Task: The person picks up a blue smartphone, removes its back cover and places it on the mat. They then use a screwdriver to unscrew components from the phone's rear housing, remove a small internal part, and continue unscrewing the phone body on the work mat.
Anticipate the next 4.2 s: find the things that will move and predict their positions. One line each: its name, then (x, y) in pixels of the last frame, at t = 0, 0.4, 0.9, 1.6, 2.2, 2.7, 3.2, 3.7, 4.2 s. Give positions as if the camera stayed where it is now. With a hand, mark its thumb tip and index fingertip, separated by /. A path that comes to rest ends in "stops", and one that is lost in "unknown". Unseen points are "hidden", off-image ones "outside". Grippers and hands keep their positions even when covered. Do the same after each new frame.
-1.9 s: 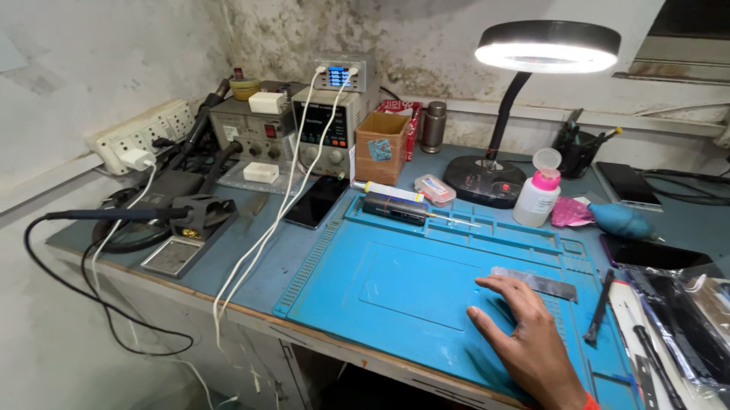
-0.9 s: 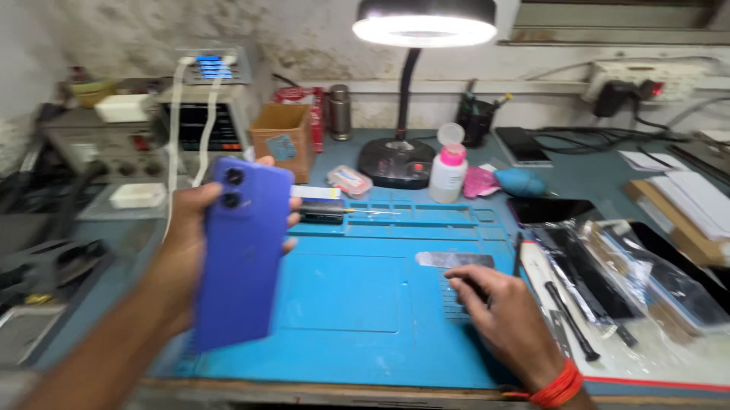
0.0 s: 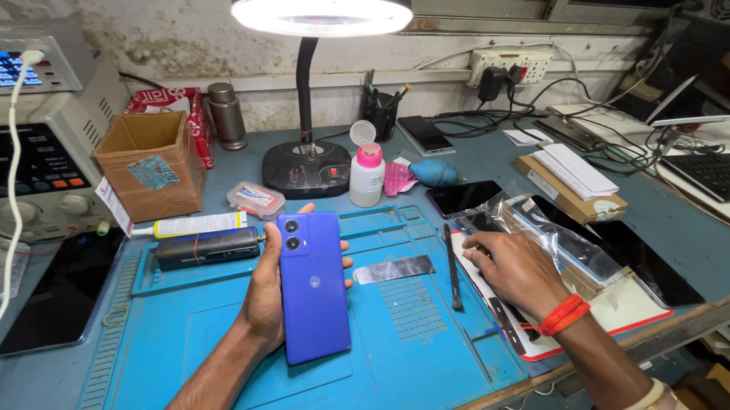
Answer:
blue smartphone: (315, 286) (313, 287) (300, 276) (251, 255) (296, 226) (340, 249) (286, 243) (282, 266) (304, 268)
blue phone back cover: (315, 286) (313, 287) (303, 275) (251, 255) (296, 226) (340, 249) (286, 243) (285, 266) hidden
flat metal pry tool: (394, 270) (394, 270) (396, 253) (376, 274) (375, 217) (374, 158) (377, 249) (380, 238) (404, 255)
left hand: (264, 224)/(313, 202) (261, 223)/(311, 204) (238, 221)/(272, 189) (165, 224)/(193, 197) (239, 209)/(224, 178) (337, 281)/(340, 227) (232, 212)/(314, 219) (227, 217)/(256, 180) (314, 248)/(284, 206)
right hand: (461, 252)/(468, 248) (417, 276)/(413, 245) (404, 266)/(400, 229) (383, 285)/(375, 286) (365, 259)/(362, 265) (394, 167)/(383, 170) (380, 248)/(378, 252) (361, 261)/(360, 262) (351, 256)/(352, 234)

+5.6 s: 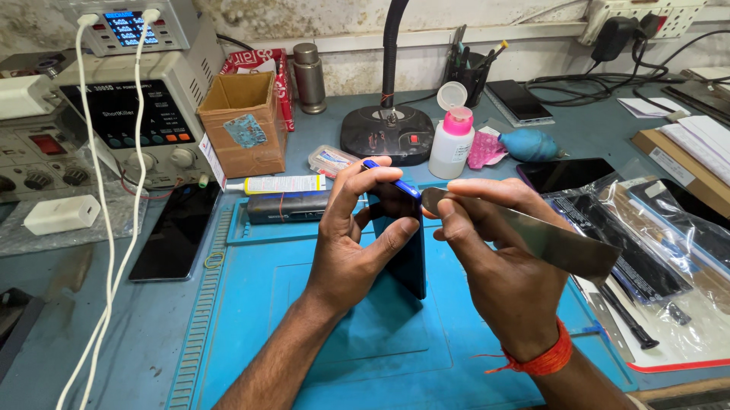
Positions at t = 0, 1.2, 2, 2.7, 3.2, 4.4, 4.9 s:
blue smartphone: (399, 231) (395, 240) (399, 238) (370, 227) (364, 253) (359, 259) (365, 261)
flat metal pry tool: (521, 233) (461, 301) (459, 305) (451, 309) (460, 276) (464, 319) (430, 299)
left hand: (413, 227)/(397, 176) (410, 216)/(372, 177) (413, 213)/(376, 175) (358, 184)/(326, 162) (324, 204)/(310, 201) (320, 208)/(310, 210) (328, 211)/(309, 206)
right hand: (445, 204)/(451, 186) (418, 269)/(420, 251) (422, 284)/(421, 263) (415, 281)/(410, 263) (420, 295)/(412, 280) (454, 310)/(440, 247) (442, 324)/(447, 315)

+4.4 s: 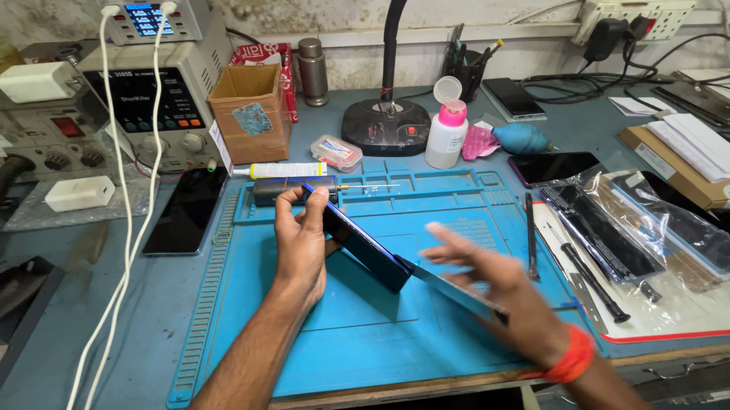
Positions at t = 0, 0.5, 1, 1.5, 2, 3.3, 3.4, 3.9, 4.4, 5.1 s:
blue smartphone: (357, 239) (362, 240) (360, 237) (361, 237) (365, 235) (360, 236) (356, 239) (349, 242) (343, 241) (341, 240)
blue phone back cover: hidden hidden hidden hidden hidden (369, 238) (366, 241) (359, 235) (374, 225) (381, 217)
flat metal pry tool: (452, 289) (421, 272) hidden hidden hidden (437, 333) (439, 336) (430, 339) (426, 335) (426, 315)
left hand: (321, 189)/(312, 192) (329, 192)/(311, 188) (344, 204)/(311, 192) (351, 209)/(313, 187) (372, 223)/(318, 178) (387, 266)/(314, 186) (379, 268)/(312, 190) (379, 262)/(314, 195) (374, 262)/(303, 193) (371, 260)/(299, 193)
right hand: (443, 282)/(431, 225) (431, 293)/(437, 287) (423, 278)/(424, 285) (414, 293)/(424, 296) (419, 289)/(421, 293) (417, 283)/(404, 282) (415, 286)/(409, 283) (393, 279)/(396, 271) (404, 261)/(409, 273) (416, 244)/(419, 259)

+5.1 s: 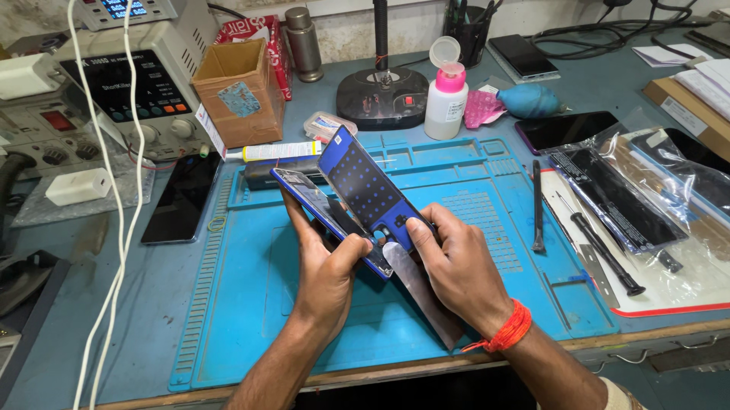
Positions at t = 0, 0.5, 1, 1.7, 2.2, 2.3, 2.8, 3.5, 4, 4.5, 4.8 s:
blue smartphone: (331, 221) (332, 222) (334, 221) (339, 219) (341, 217) (336, 218) (328, 220) (260, 208) (372, 286) (386, 295) (383, 289)
blue phone back cover: (372, 195) (373, 191) (373, 188) (384, 165) (389, 163) (388, 163) (382, 163) (442, 134) (456, 105) (389, 188) (321, 158)
flat metal pry tool: (422, 294) (429, 288) (431, 283) (439, 267) (444, 265) (442, 271) (435, 270) (458, 247) (508, 206) (484, 196) (472, 191)
left hand: (362, 241)/(286, 174) (363, 241)/(288, 172) (363, 242)/(290, 170) (356, 245)/(300, 167) (333, 232)/(322, 169) (335, 225)/(323, 174) (345, 217)/(325, 182) (290, 205)/(252, 174) (385, 301)/(391, 267) (404, 279)/(398, 225) (311, 177)/(325, 180)
right hand: (410, 221)/(414, 237) (416, 215)/(415, 226) (418, 210)/(416, 220) (432, 197)/(428, 206) (437, 195)/(427, 203) (435, 200)/(424, 207) (432, 198)/(418, 206) (481, 180)/(470, 182) (513, 144)/(501, 146) (457, 177)/(449, 190) (427, 186)/(425, 186)

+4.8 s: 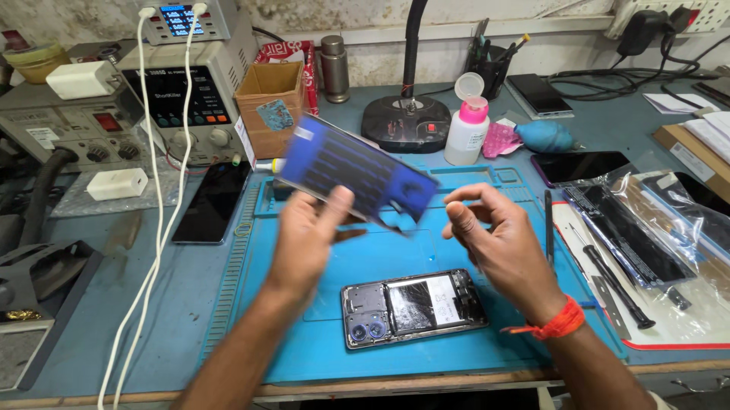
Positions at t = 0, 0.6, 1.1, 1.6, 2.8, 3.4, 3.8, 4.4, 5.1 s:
blue phone back cover: (356, 175) (297, 215) (300, 226) stops
flat metal pry tool: (491, 217) (470, 207) (479, 238) (484, 239) (484, 239) hidden hidden hidden hidden
black precision screwdriver: (616, 282) (616, 282) (616, 282) hidden (504, 260) (419, 258) (413, 255) (408, 250) (417, 252)
left hand: (343, 191)/(354, 195) (295, 206)/(307, 187) (367, 318)/(363, 249) (381, 341)/(381, 264) (389, 343)/(389, 275) (389, 340)/(381, 258) stops
right hand: (452, 208)/(448, 208) (445, 225)/(455, 202) (482, 245)/(476, 239) (558, 272)/(564, 251) (502, 274)/(521, 218) (425, 264)/(413, 211) (410, 262)/(402, 206) (397, 265)/(383, 206) (408, 268)/(390, 221)

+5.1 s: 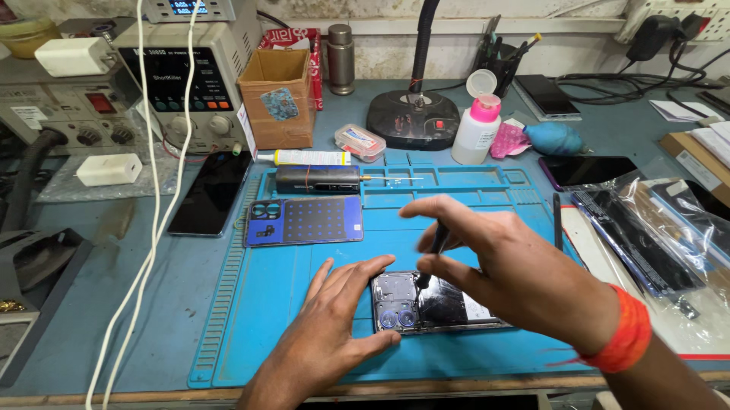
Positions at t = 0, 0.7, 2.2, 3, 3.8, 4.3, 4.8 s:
black precision screwdriver: (433, 254) (433, 256) (439, 256) (399, 234) (388, 231) (380, 235) (383, 237)
left hand: (396, 343)/(391, 258) (397, 343)/(391, 260) (395, 328)/(385, 261) (359, 288)/(357, 284) stops
right hand: (422, 270)/(405, 220) (425, 265)/(423, 232) (439, 269)/(430, 231) (397, 236)/(391, 200) (376, 234)/(376, 193) (373, 252)/(358, 198) (372, 244)/(367, 217)

